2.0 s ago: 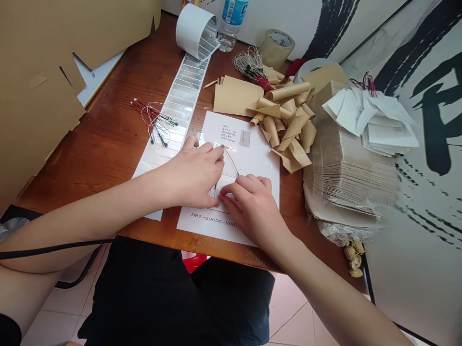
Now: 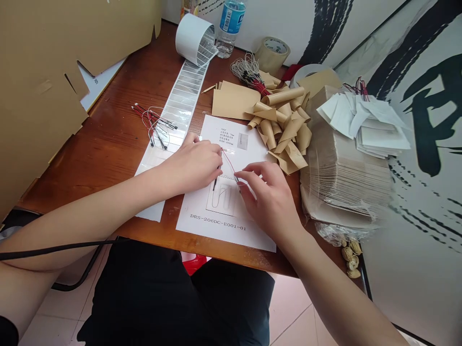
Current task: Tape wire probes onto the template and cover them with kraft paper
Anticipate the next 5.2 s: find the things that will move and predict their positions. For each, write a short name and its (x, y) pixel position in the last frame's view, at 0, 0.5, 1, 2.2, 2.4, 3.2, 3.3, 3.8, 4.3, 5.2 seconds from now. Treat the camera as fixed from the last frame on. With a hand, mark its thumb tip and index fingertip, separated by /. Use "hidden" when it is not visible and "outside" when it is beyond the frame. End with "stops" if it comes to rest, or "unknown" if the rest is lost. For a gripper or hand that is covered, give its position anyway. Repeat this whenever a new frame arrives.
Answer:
left hand: (221, 168)/(217, 171) (219, 163)/(225, 154) (219, 164)/(224, 152) (219, 165)/(223, 153) (219, 164)/(223, 153) (219, 165)/(223, 154) (219, 164)/(224, 153) (219, 165)/(223, 154) (220, 166)/(223, 156) (220, 167)/(223, 146)
right hand: (244, 180)/(232, 179) (242, 175)/(238, 173) (236, 175)/(235, 173) (233, 183)/(236, 167) (239, 179)/(242, 170) (251, 175)/(246, 171) (252, 174)/(253, 169) (248, 178)/(239, 181) (235, 186)/(225, 188) (230, 185)/(221, 188)

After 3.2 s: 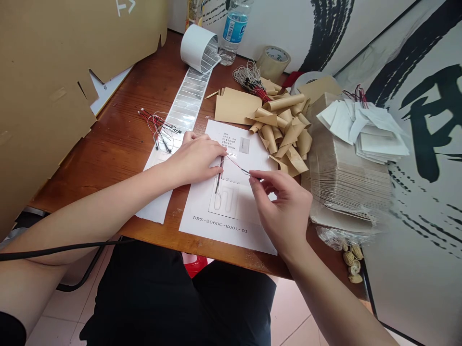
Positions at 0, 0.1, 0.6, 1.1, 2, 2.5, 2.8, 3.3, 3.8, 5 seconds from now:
red and white wire probe with black sleeves: (232, 171) (232, 171) (230, 173) (224, 179) stops
left hand: (222, 168)/(226, 157) (222, 168)/(226, 157) (222, 168)/(226, 158) (223, 169)/(226, 159) (223, 171)/(226, 150) (223, 169)/(222, 160) (222, 168)/(222, 160) (223, 168)/(224, 159) (224, 170)/(225, 165) (238, 172)/(225, 170)
right hand: (253, 179)/(248, 175) (254, 178)/(255, 173) (251, 181)/(242, 184) (237, 189)/(228, 191) (233, 188)/(224, 191) (235, 187)/(229, 191) (231, 187)/(227, 192) (230, 190)/(225, 195) (228, 192)/(221, 197) (234, 190)/(227, 194)

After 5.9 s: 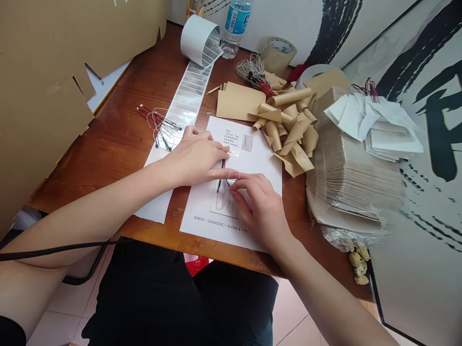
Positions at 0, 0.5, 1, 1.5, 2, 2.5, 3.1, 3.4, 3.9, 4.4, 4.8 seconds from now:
left hand: (241, 170)/(227, 163) (233, 163)/(225, 163) (230, 163)/(225, 163) (232, 160)/(229, 165) (229, 170)/(226, 163) (229, 177)/(227, 163) (229, 166)/(227, 163) (227, 167)/(227, 161) (228, 165)/(226, 162) (224, 159)/(230, 160) (222, 160)/(227, 163)
right hand: (235, 190)/(230, 193) (237, 189)/(235, 190) (239, 186)/(235, 191) (231, 190)/(227, 195) (230, 192)/(225, 197) (229, 193)/(222, 198) (237, 188)/(231, 191) (235, 186)/(231, 187) (238, 182)/(231, 179) (239, 180)/(231, 177) (241, 184)/(230, 183)

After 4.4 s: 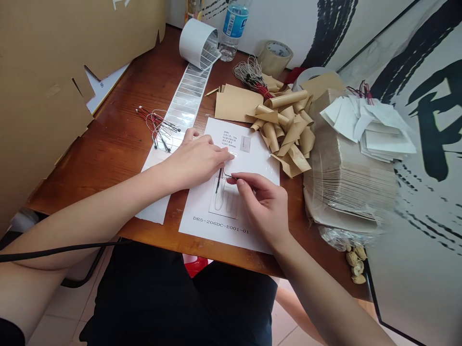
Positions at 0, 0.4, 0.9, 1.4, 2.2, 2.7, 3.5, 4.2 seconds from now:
left hand: (222, 161)/(229, 161) (220, 161)/(225, 164) (225, 161)/(224, 164) (230, 162)/(226, 167) (236, 158)/(222, 168) (241, 161)/(222, 169) (238, 161)/(221, 167) (234, 157)/(231, 161)
right hand: (237, 180)/(229, 178) (239, 184)/(228, 184) (235, 187)/(226, 186) (236, 186)/(227, 184) (238, 186)/(227, 186) (240, 184)/(232, 184) stops

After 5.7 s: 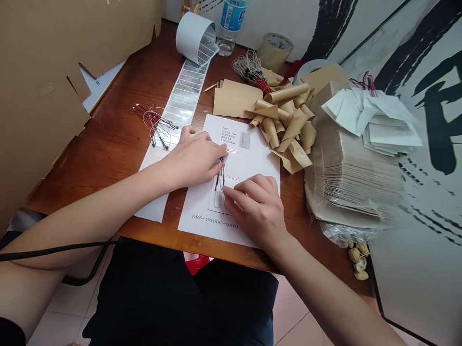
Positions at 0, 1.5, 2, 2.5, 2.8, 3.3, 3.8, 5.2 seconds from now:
left hand: (222, 161)/(222, 161) (237, 172)/(226, 163) (218, 158)/(226, 158) (221, 162)/(226, 156) (223, 165)/(225, 156) (225, 173)/(226, 156) (225, 180)/(227, 158) (227, 191)/(226, 162)
right hand: (228, 190)/(222, 197) (225, 191)/(227, 205) (223, 190)/(225, 202) (223, 191)/(224, 203) (222, 190)/(224, 202) (223, 192)/(223, 202) (232, 195)/(220, 199) (231, 179)/(226, 181)

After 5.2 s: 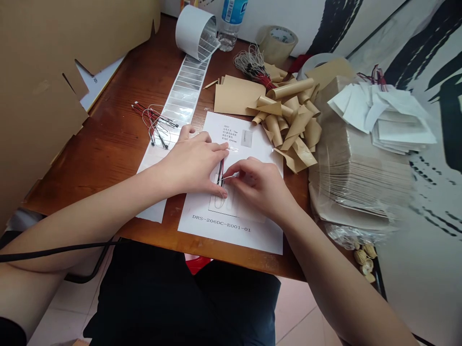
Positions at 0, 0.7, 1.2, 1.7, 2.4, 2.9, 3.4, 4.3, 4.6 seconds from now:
left hand: (228, 191)/(227, 161) (228, 190)/(229, 159) (228, 189)/(228, 158) (226, 188)/(228, 159) (226, 188)/(229, 160) (227, 189)/(229, 159) (228, 191)/(231, 158) (231, 177)/(229, 158) (229, 180)/(228, 159)

